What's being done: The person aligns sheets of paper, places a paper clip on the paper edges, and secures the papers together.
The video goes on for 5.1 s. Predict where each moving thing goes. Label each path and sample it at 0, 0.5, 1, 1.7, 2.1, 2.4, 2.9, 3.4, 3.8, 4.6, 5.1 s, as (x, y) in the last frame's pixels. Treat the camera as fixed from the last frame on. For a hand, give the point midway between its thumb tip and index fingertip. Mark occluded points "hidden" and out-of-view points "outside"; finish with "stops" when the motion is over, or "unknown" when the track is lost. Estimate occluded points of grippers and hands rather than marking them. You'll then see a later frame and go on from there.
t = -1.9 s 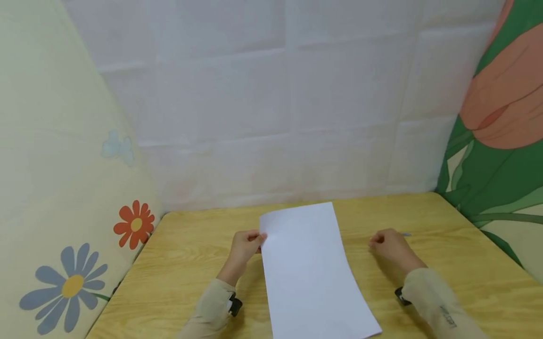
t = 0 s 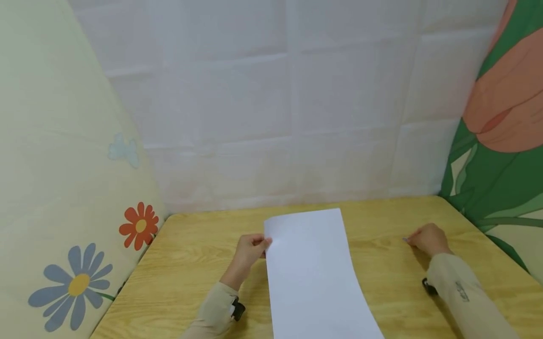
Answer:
small blue paper clip: (406, 239) hidden hidden (389, 218) (374, 211) (361, 210) (342, 214) (325, 215) (312, 215) (297, 218) (292, 220)
left hand: (273, 244) (273, 244) (274, 245) (275, 242) (278, 242) (279, 242) (281, 243) (283, 242) stops

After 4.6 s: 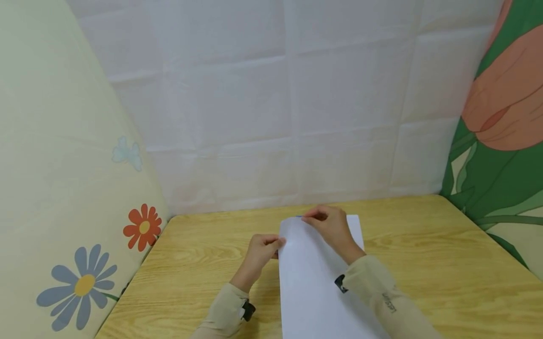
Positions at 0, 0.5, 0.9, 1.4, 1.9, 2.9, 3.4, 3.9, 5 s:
small blue paper clip: (300, 217) (295, 219) (294, 219) (292, 221) stops
right hand: (306, 218) (301, 220) (299, 221) (298, 223) (298, 222) (295, 219) (293, 220) (292, 221) (290, 225)

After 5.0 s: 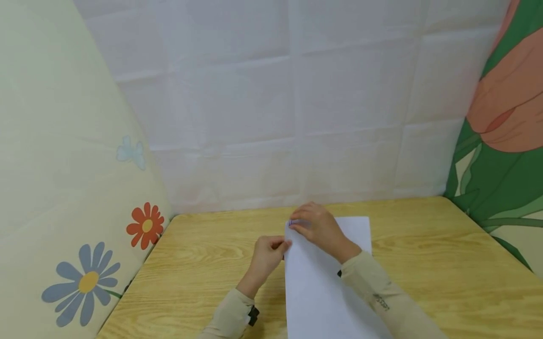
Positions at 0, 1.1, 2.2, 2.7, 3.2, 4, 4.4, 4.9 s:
stack of white paper: (332, 282) (326, 279) (319, 269) (321, 265) (324, 253) (322, 243) (322, 244) (320, 248)
small blue paper clip: (291, 222) (285, 222) (268, 212) (270, 209) (280, 190) (278, 184) (281, 187) (280, 192)
left hand: (294, 244) (288, 243) (275, 233) (277, 235) (282, 246) (281, 246) (282, 247) (283, 251)
right hand: (292, 225) (323, 211) (358, 274) (361, 272) (364, 258) (359, 244) (357, 235) (350, 245)

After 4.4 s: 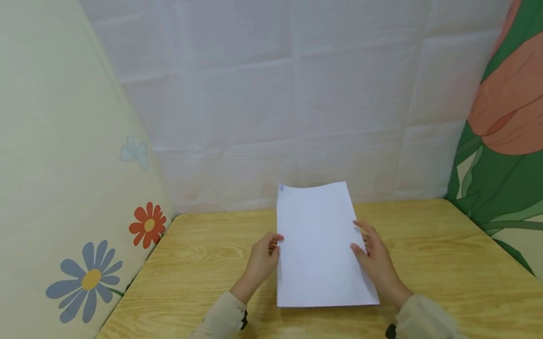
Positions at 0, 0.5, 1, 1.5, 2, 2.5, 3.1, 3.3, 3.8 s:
stack of white paper: (322, 245) (319, 249) (316, 256) (315, 265) (314, 270) (313, 272) (311, 273) (311, 272) (311, 267)
small blue paper clip: (282, 187) (280, 192) (277, 202) (279, 211) (276, 223) stops
left hand: (282, 247) (283, 251) (283, 256) (284, 262) (281, 270) (278, 276) (282, 284) (282, 283) (283, 278)
right hand: (356, 236) (349, 246) (344, 253) (341, 260) (341, 265) (343, 272) (344, 278) (344, 277) (343, 272)

